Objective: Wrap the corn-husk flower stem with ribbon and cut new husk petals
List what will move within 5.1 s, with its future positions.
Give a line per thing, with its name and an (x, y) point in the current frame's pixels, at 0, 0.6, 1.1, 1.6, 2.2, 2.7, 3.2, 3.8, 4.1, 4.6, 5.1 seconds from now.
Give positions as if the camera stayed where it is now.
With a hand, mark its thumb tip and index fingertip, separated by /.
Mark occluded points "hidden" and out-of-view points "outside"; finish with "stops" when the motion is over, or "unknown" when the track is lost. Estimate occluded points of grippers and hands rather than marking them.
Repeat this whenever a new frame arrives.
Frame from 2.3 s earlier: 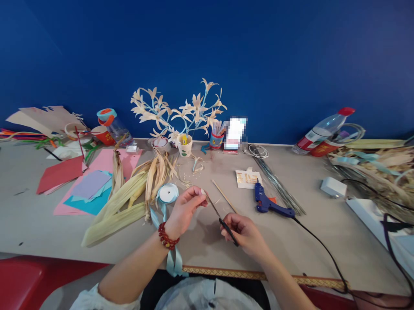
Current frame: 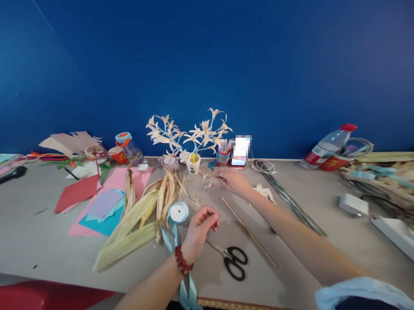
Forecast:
black-handled scissors: (228, 256) (221, 249) (240, 242) (239, 246) stops
wide dried corn husk: (165, 196) (165, 196) (165, 196) (165, 196) (165, 196) (163, 200) (165, 213) (213, 236) (223, 237) (230, 237) (224, 232)
left hand: (218, 214)/(218, 218) (200, 203)/(203, 213) (203, 239)/(206, 240) (208, 256)/(211, 243) (160, 202)/(158, 198) (159, 201)/(156, 205) (164, 218)/(160, 228) (214, 247)/(214, 259) (220, 248)/(221, 260) (227, 247)/(229, 257) (226, 243)/(223, 242)
right hand: (221, 181)/(217, 181) (229, 266)/(219, 255) (245, 249)/(236, 242) (243, 254)/(235, 246) (239, 253)/(235, 244) (240, 253)/(234, 244) (242, 260)/(234, 255) (227, 254)/(225, 251) (231, 248)/(232, 257) (235, 247)/(231, 246) (235, 245)/(233, 246)

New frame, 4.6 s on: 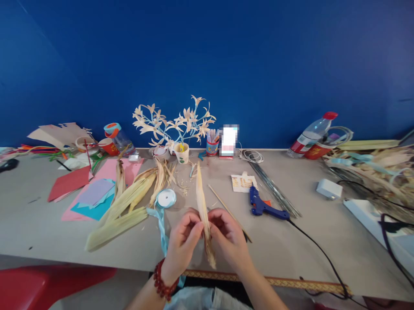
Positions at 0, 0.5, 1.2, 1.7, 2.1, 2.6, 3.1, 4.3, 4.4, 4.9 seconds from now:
wide dried corn husk: (204, 214) (200, 210) (184, 202) (140, 185) (153, 191) stops
narrow corn-husk strip: hidden hidden (226, 208) (249, 212) (224, 250) (221, 221) (217, 221) (217, 219) (217, 219) (214, 217)
left hand: (202, 222)/(203, 231) (202, 220)/(200, 220) (187, 208)/(189, 217) (138, 197)/(135, 192) (216, 240)/(229, 232) (209, 223)/(215, 226) (209, 224)/(210, 221) (206, 228)/(202, 230) (206, 227)/(201, 230) (217, 224)/(213, 229)
right hand: (208, 222)/(207, 222) (210, 221)/(208, 222) (226, 210)/(223, 214) (254, 206)/(252, 210) (212, 227)/(214, 240) (218, 222)/(220, 238) (225, 218)/(227, 234) (234, 212)/(230, 218) (234, 212)/(232, 220) (225, 211)/(226, 221)

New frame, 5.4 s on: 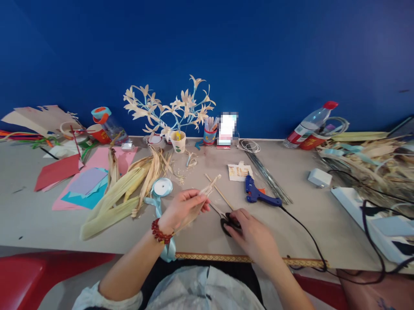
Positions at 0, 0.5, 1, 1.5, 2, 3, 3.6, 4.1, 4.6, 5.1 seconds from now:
black-handled scissors: (225, 219) (232, 213) (226, 223) (226, 223) (222, 221) (224, 224) stops
narrow corn-husk strip: (201, 197) (201, 195) (206, 200) (202, 204) (181, 206) (179, 207) (198, 213) (199, 216) (228, 191) (214, 207)
narrow corn-husk strip: hidden hidden hidden hidden hidden hidden hidden hidden (151, 183) (155, 170)
short corn-husk end piece: hidden hidden (225, 192) (221, 192) (203, 184) hidden hidden hidden hidden hidden
left hand: (207, 196)/(209, 203) (206, 195)/(203, 204) (211, 202)/(206, 210) (212, 205)/(205, 212) (194, 190)/(192, 196) (185, 189)/(186, 184) (201, 197)/(202, 190) (200, 201)/(205, 195) (152, 182)/(150, 171) (162, 169)/(163, 161)
right hand: (231, 225)/(231, 222) (235, 220)/(236, 222) (223, 237)/(233, 232) (221, 230)/(234, 232) (230, 228)/(231, 224) (183, 227)/(184, 228) (203, 199)/(206, 204) (204, 204)/(209, 206) (233, 183)/(235, 187) (219, 192)/(222, 197)

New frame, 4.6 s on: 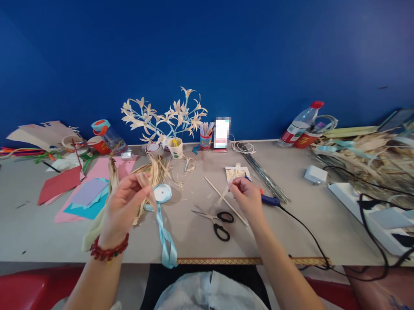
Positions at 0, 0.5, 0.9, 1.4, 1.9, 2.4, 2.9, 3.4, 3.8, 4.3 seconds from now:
wooden stick: (226, 201) (226, 201) (226, 201) (226, 201) (226, 201) (219, 186) (219, 188) (208, 190) (200, 199) hidden
narrow corn-husk strip: (224, 193) (212, 209) (208, 205) (196, 193) (194, 196) (196, 196) (193, 207) (207, 206) (209, 207) (207, 215)
narrow corn-husk strip: (148, 189) (152, 177) hidden hidden hidden hidden hidden hidden hidden hidden
left hand: (149, 189)/(148, 178) (159, 175)/(160, 168) (208, 207)/(207, 214) (206, 200)/(205, 197) (203, 198)/(203, 202) (202, 195)/(201, 198) (199, 201)/(202, 202) (207, 204)/(207, 212) (206, 210)/(208, 216) (205, 210)/(203, 216)
right hand: (229, 185)/(232, 188) (215, 194)/(219, 199) (210, 199)/(213, 204) (211, 197)/(213, 202) (216, 202)/(218, 205) (224, 197)/(224, 200) (215, 200)/(215, 213) (211, 205)/(215, 221) (210, 207)/(217, 229) (239, 205)/(243, 232)

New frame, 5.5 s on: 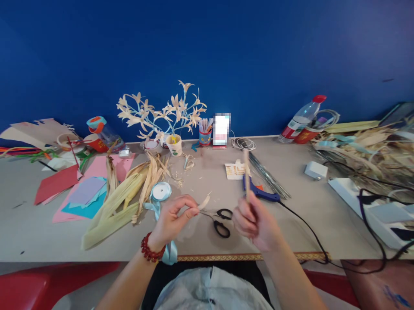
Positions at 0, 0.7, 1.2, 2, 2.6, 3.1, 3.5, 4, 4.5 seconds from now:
wooden stick: (248, 183) (259, 179) (209, 196) (207, 199) (206, 201) (204, 197) (212, 202) (199, 200) (248, 178)
narrow corn-husk strip: (202, 204) (203, 203) (195, 212) (214, 202) (210, 217) (221, 203) (212, 219) (216, 207) (198, 201)
left hand: (198, 208)/(198, 214) (198, 210)/(199, 214) (193, 205)/(196, 190) (198, 204)/(202, 208) (205, 217)/(207, 221) (204, 212)/(207, 216) (203, 217)/(206, 222) (201, 213)/(203, 218) (185, 205)/(188, 211)
right hand: (244, 195)/(247, 223) (248, 197)/(246, 219) (205, 219)/(207, 221) unknown

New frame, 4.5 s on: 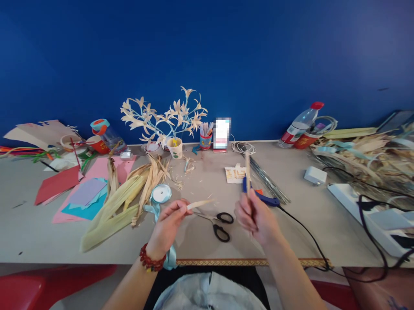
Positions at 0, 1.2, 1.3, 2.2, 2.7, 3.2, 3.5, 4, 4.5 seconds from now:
black-handled scissors: (217, 222) (217, 222) (215, 222) (223, 217) (213, 224) (211, 225) (212, 225) (214, 225) (226, 204)
wooden stick: (248, 182) (225, 200) stops
narrow corn-husk strip: (199, 204) (191, 193) (183, 188) (178, 187) (186, 191) (188, 191) (188, 191) (186, 188) (189, 192)
left hand: (186, 207)/(188, 213) (196, 205)/(197, 209) (190, 200)/(190, 205) (184, 194)/(183, 195) (191, 195)/(191, 196) (193, 195)/(192, 197) (194, 195)/(193, 197) (191, 194)/(193, 196) (197, 200)/(199, 203)
right hand: (246, 195)/(245, 216) (207, 215)/(209, 219) (214, 216)/(215, 219) (228, 228)/(228, 225) (213, 237)/(216, 231) (206, 237)/(215, 233) (207, 235)/(216, 234) (213, 232)/(218, 233) (212, 217)/(219, 209)

